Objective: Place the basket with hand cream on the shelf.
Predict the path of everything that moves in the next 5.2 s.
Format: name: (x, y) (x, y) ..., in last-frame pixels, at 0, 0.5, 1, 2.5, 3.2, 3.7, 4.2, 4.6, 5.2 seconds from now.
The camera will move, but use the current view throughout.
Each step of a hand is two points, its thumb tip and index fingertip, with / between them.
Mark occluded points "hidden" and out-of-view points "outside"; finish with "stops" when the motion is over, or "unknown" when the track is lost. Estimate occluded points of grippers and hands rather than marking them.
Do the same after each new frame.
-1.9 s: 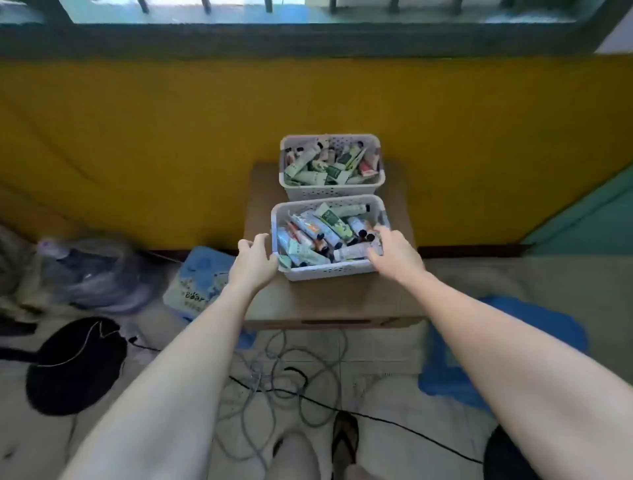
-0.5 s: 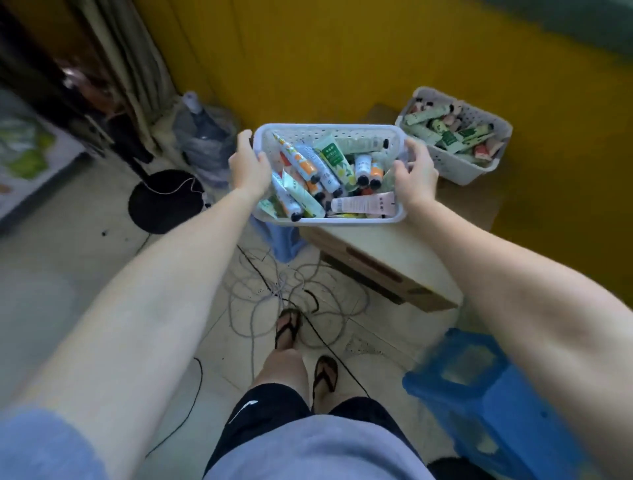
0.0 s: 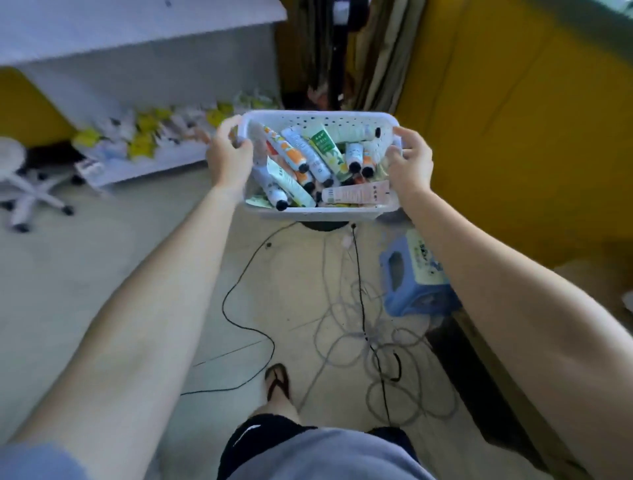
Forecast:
white perforated basket of hand cream: (319, 164) (108, 16) outside outside outside outside outside (619, 281) (619, 281)
left hand: (241, 144)/(243, 119) outside outside outside outside outside outside outside (208, 88)/(215, 97)
right hand: (395, 146)/(394, 128) outside outside outside outside outside outside outside (197, 136)/(203, 147)

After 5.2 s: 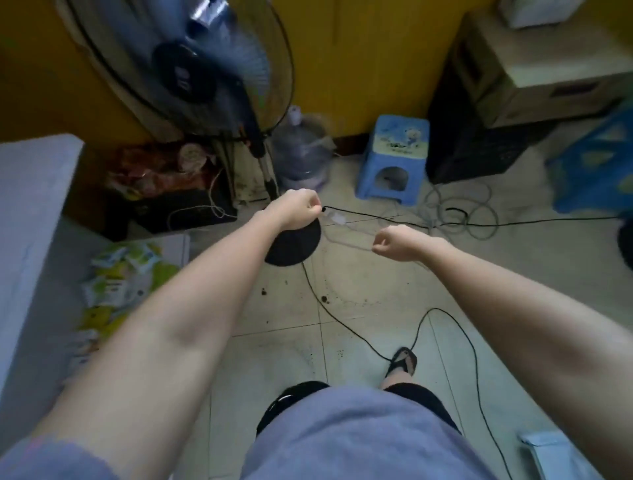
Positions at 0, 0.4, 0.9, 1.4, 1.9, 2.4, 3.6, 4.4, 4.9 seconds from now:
white perforated basket of hand cream: (539, 10) (539, 10) (539, 10) (539, 10) (534, 4) (528, 14) (395, 196) hidden hidden
left hand: (318, 205)/(319, 208) (481, 120)/(472, 123) outside/(537, 11) outside outside outside (417, 216)/(402, 227) unknown
right hand: (371, 246)/(373, 250) (519, 171)/(512, 178) (599, 54)/(594, 68) outside outside outside (418, 116)/(399, 115) unknown

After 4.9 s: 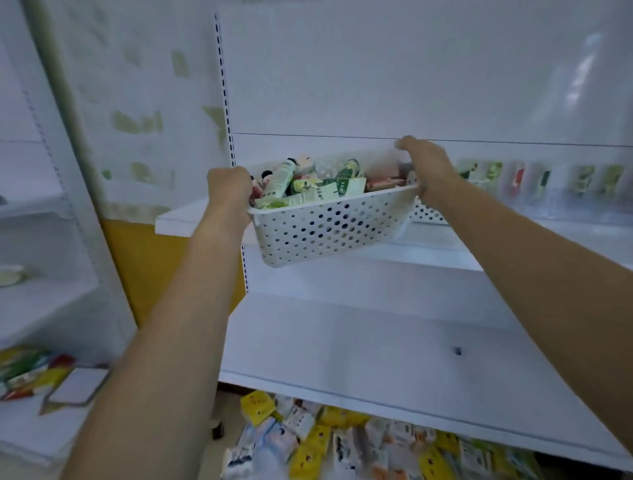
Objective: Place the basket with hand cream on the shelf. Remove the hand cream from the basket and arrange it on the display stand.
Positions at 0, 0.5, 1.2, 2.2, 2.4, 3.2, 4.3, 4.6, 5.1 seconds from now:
white perforated basket of hand cream: (331, 208) (317, 198) (352, 194) (358, 195) stops
green hand cream tube: hidden hidden hidden hidden (459, 173) (524, 138) outside outside outside
blue and orange floral hand cream tube: hidden hidden hidden hidden hidden (508, 118) outside outside outside
left hand: (239, 184)/(246, 176) (262, 173)/(249, 177) (322, 168)/(313, 167) (412, 150)/(417, 149) (443, 177)/(433, 177) (488, 118)/(473, 115) outside outside outside
right hand: (392, 140)/(393, 148) (355, 142)/(350, 148) (345, 172)/(354, 169) (440, 133)/(429, 135) (462, 168)/(455, 164) (524, 119)/(516, 127) outside outside outside

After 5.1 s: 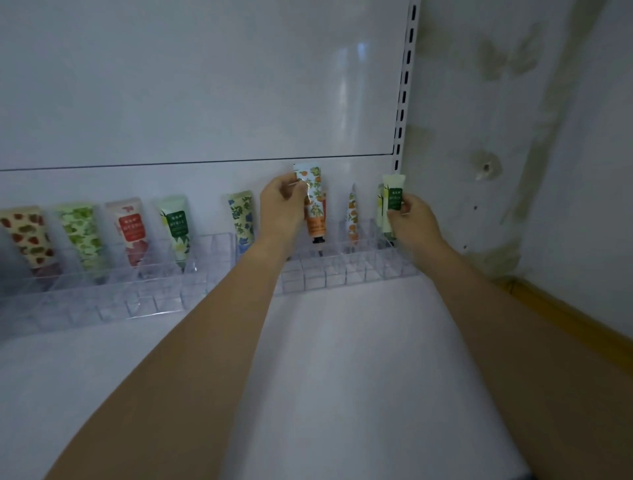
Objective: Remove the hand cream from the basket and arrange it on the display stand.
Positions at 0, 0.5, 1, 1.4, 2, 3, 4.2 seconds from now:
blue and orange floral hand cream tube: (313, 202) (340, 215) (365, 190) (368, 213) stops
green hand cream tube: hidden hidden hidden hidden hidden outside (85, 171)
blue and orange floral hand cream tube: hidden hidden hidden hidden hidden outside (207, 212)
left hand: (301, 184)/(302, 177) (335, 190)/(331, 189) (332, 264)/(326, 241) (330, 263)/(324, 233) (202, 184)/(202, 168) outside (76, 119)/(66, 122)
right hand: (390, 210)/(388, 200) (331, 212)/(340, 178) (362, 190)/(365, 148) (366, 203)/(367, 176) (257, 197)/(247, 168) outside (217, 216)/(196, 229)

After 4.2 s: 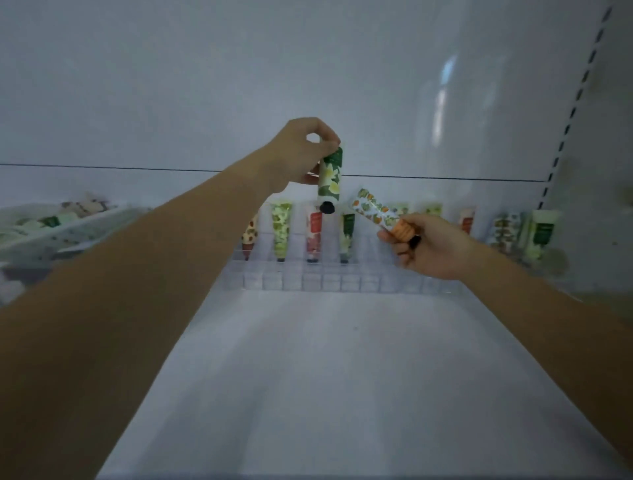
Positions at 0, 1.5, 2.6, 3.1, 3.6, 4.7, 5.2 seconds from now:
green hand cream tube: (330, 178) (431, 254) (542, 238) hidden hidden hidden (547, 229)
blue and orange floral hand cream tube: (385, 217) (508, 231) stops
blue and orange floral hand cream tube: hidden hidden hidden hidden (119, 244) (120, 230) (271, 188)
blue and orange floral hand cream tube: hidden hidden hidden hidden (154, 220) (146, 186) (185, 171)
left hand: (333, 142)/(334, 144) (449, 240)/(426, 226) (470, 287)/(462, 253) (453, 252)/(447, 230) (155, 200)/(164, 174) (154, 174)/(160, 172) (194, 168)/(207, 158)
right hand: (398, 221)/(385, 229) (490, 233)/(500, 211) (541, 260)/(569, 211) (515, 231)/(524, 192) (193, 212)/(207, 231) (155, 217)/(140, 211) (295, 183)/(292, 189)

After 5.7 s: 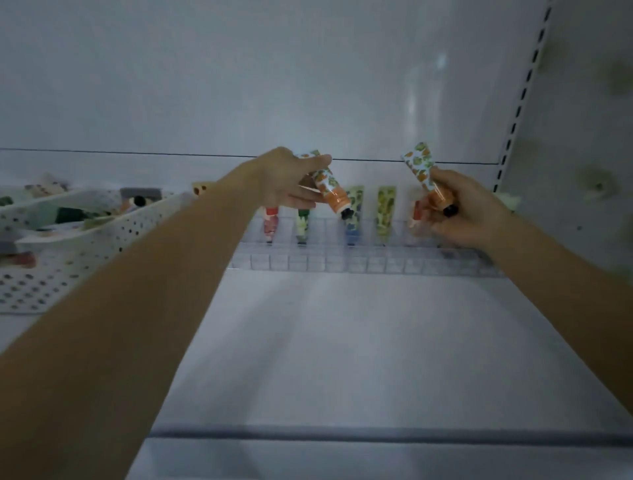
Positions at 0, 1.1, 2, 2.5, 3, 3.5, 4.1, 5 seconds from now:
blue and orange floral hand cream tube: (430, 178) (474, 213) (480, 218) (480, 218) hidden hidden hidden hidden
blue and orange floral hand cream tube: (328, 186) (392, 240) (412, 237) (489, 210) (467, 217) hidden hidden hidden
left hand: (333, 161)/(321, 177) (393, 219)/(387, 204) (405, 221)/(401, 203) (406, 261)/(404, 237) (407, 266)/(404, 238) (379, 213)/(377, 200) (61, 169)/(74, 169) (72, 231)/(77, 231)
right hand: (423, 172)/(425, 183) (471, 219)/(488, 173) (404, 239)/(411, 213) (474, 219)/(497, 194) (454, 228)/(487, 176) (450, 208)/(457, 163) (82, 183)/(72, 147) (78, 236)/(99, 226)

